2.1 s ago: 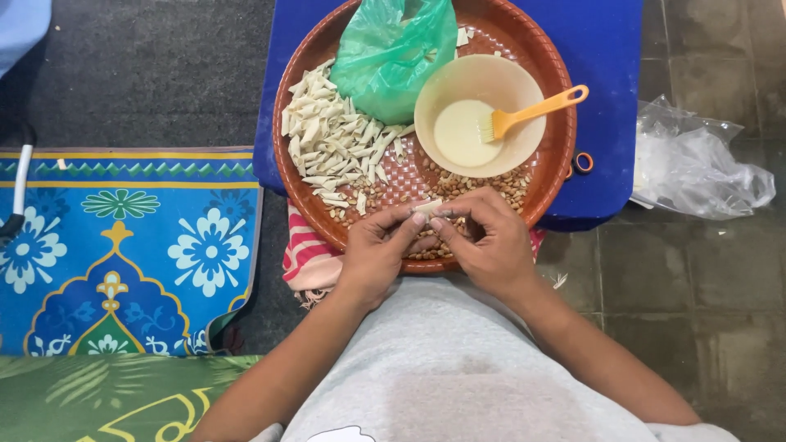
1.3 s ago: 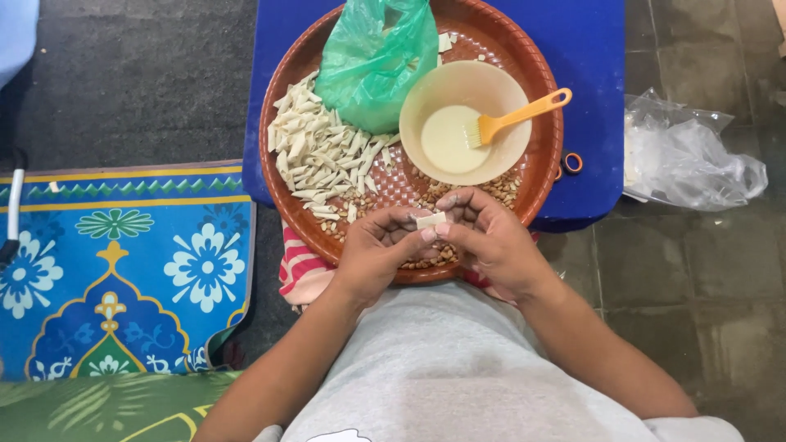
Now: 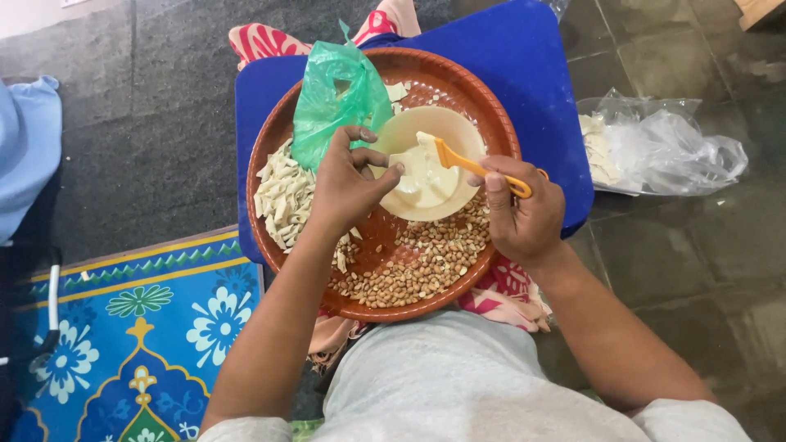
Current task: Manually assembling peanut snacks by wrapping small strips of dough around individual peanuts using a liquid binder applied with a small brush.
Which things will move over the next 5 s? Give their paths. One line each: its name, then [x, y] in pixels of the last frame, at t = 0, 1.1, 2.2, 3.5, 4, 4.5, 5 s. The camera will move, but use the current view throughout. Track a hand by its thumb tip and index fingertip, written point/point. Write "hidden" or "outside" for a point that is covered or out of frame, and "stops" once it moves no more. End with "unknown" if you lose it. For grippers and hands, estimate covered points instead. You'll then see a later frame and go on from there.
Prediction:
orange pastry brush: [468, 166] [472, 181] [467, 188] [463, 180] [472, 174] [485, 166] [491, 159]
left hand: [392, 170]/[371, 141] [396, 163]/[375, 134] [397, 162]/[375, 132] [411, 180]/[384, 125] [410, 176]/[380, 124] [406, 169]/[373, 126] [409, 170]/[384, 129]
right hand: [492, 173]/[478, 161] [495, 189]/[480, 179] [481, 192]/[471, 184] [487, 189]/[474, 175] [495, 182]/[482, 172] [517, 174]/[499, 162] [525, 165]/[507, 154]

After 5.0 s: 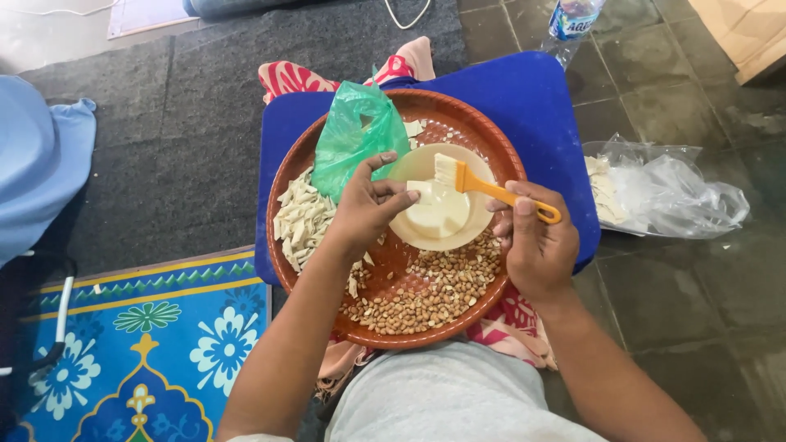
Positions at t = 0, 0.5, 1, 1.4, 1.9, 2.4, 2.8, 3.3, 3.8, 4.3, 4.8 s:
orange pastry brush: [493, 190] [480, 185] [475, 180] stops
small pale dough piece: [419, 192] [413, 204] [429, 222] [429, 224] [441, 231] [443, 224] [434, 211] [434, 209] [431, 205] stops
left hand: [417, 197]/[395, 158] [411, 212]/[390, 196] [427, 229]/[406, 217] [420, 230]/[405, 216] [435, 245]/[411, 219] [439, 236]/[415, 206] [429, 220]/[402, 191] [433, 218]/[401, 190] [432, 215]/[395, 177] [427, 213]/[387, 173] [421, 206]/[389, 171]
right hand: [524, 198]/[508, 187] [480, 173]/[511, 148] [442, 234]/[432, 222] [436, 236]/[435, 222] [446, 233]/[459, 216] [446, 227]/[451, 221] [445, 216]/[447, 210] [443, 216]/[444, 208] [445, 222]/[438, 204] [444, 224]/[435, 205] [457, 224]/[454, 201]

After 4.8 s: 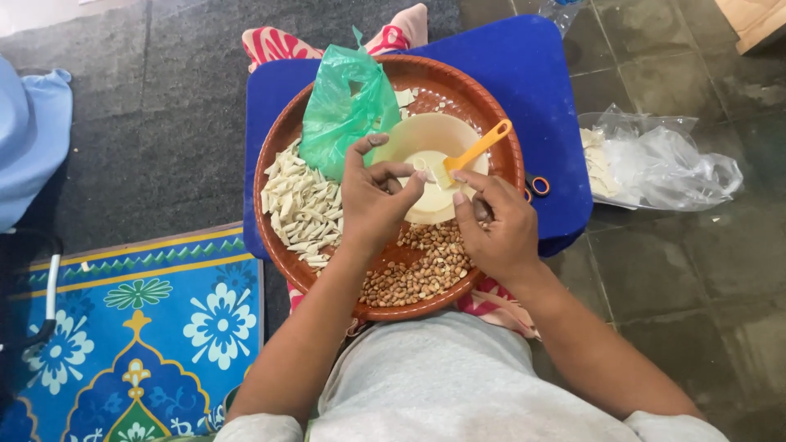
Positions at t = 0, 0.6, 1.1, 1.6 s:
small pale dough piece: [424, 174] [377, 118] [313, 147] hidden
left hand: [418, 177]/[384, 140] [378, 132]/[320, 94] [315, 152]/[276, 128] [252, 212]/[239, 191]
right hand: [456, 195]/[452, 172] [497, 203]/[500, 185] [492, 211]/[490, 197] [501, 229]/[501, 234]

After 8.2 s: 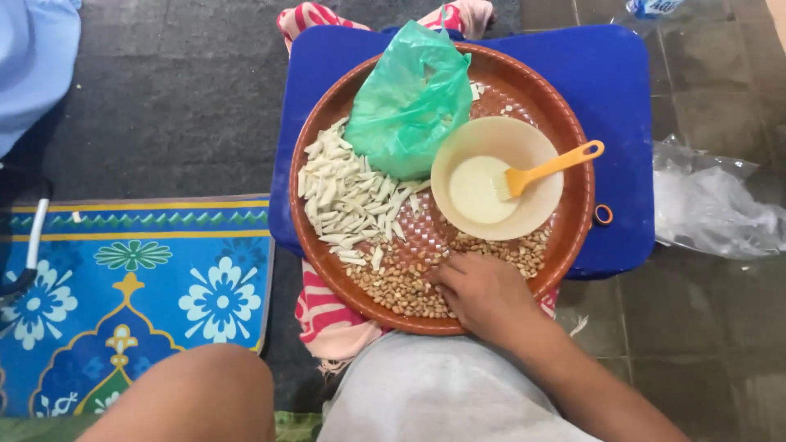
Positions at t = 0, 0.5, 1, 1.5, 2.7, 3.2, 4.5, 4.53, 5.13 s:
green plastic bag: [410, 102] [410, 102] [410, 102] [410, 102] [427, 104] [431, 108] [425, 112] stops
right hand: [439, 287]/[439, 282] [443, 295]/[444, 286] [450, 313]/[450, 307] [505, 312]/[509, 326] [508, 307]/[515, 324] [501, 306]/[513, 320] [498, 309]/[507, 322] stops

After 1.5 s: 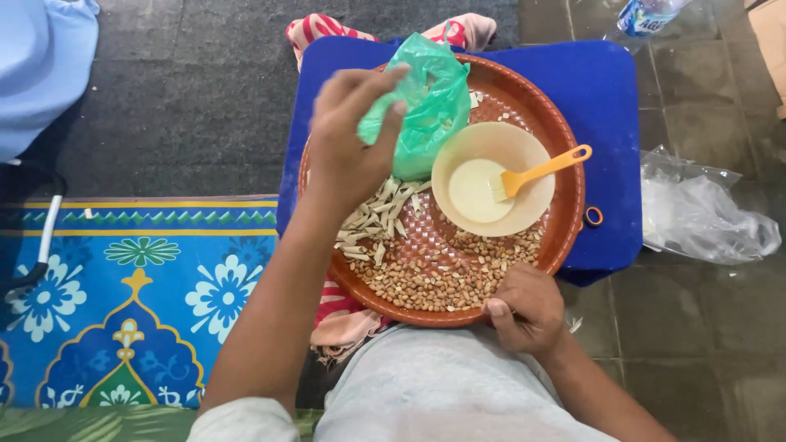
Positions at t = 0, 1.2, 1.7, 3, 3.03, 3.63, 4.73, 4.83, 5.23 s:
small pale dough piece: hidden hidden hidden hidden hidden hidden [416, 89] [414, 112] [450, 251]
left hand: [401, 107]/[406, 75] [394, 121]/[403, 113] [385, 123]/[389, 122] [390, 102]/[396, 93] [388, 101]/[395, 90] [403, 119]/[425, 91] [401, 95]/[411, 85] [401, 122]/[412, 115] [435, 251]/[450, 251]
right hand: [488, 299]/[492, 313] [491, 296]/[498, 313] [485, 296]/[496, 310] [482, 299]/[491, 312] [482, 299]/[491, 312] [477, 299]/[488, 312] [480, 304]/[491, 317] [476, 302]/[480, 310] [454, 273]/[460, 251]

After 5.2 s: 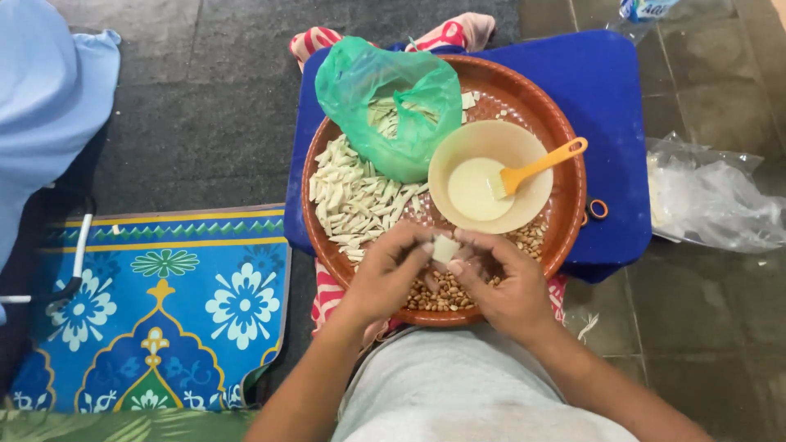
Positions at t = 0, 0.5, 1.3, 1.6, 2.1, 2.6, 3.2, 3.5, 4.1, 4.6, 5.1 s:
small pale dough piece: [445, 249] [421, 270] [422, 124] [338, 204] [327, 252] [394, 259] [394, 253] [378, 244] [374, 244] [403, 249] [422, 252]
green plastic bag: [393, 108] [393, 108] [393, 106] [386, 127] stops
left hand: [429, 250]/[444, 249] [412, 278]/[413, 265] [418, 133]/[416, 123] [337, 220]/[330, 213] [328, 262]/[329, 251] [389, 265]/[392, 253] [382, 256]/[386, 249] [369, 252]/[369, 243] [365, 250]/[370, 248] [404, 260]/[398, 252] [428, 266]/[420, 255]
right hand: [448, 271]/[454, 248] [445, 280]/[448, 276] [434, 280]/[422, 254] [409, 264]/[402, 254] [431, 270]/[428, 263] [452, 268]/[453, 256] [466, 257]/[464, 243] [438, 250]/[434, 236] [406, 241]/[416, 240] [426, 264]/[430, 256] [433, 261]/[433, 257]

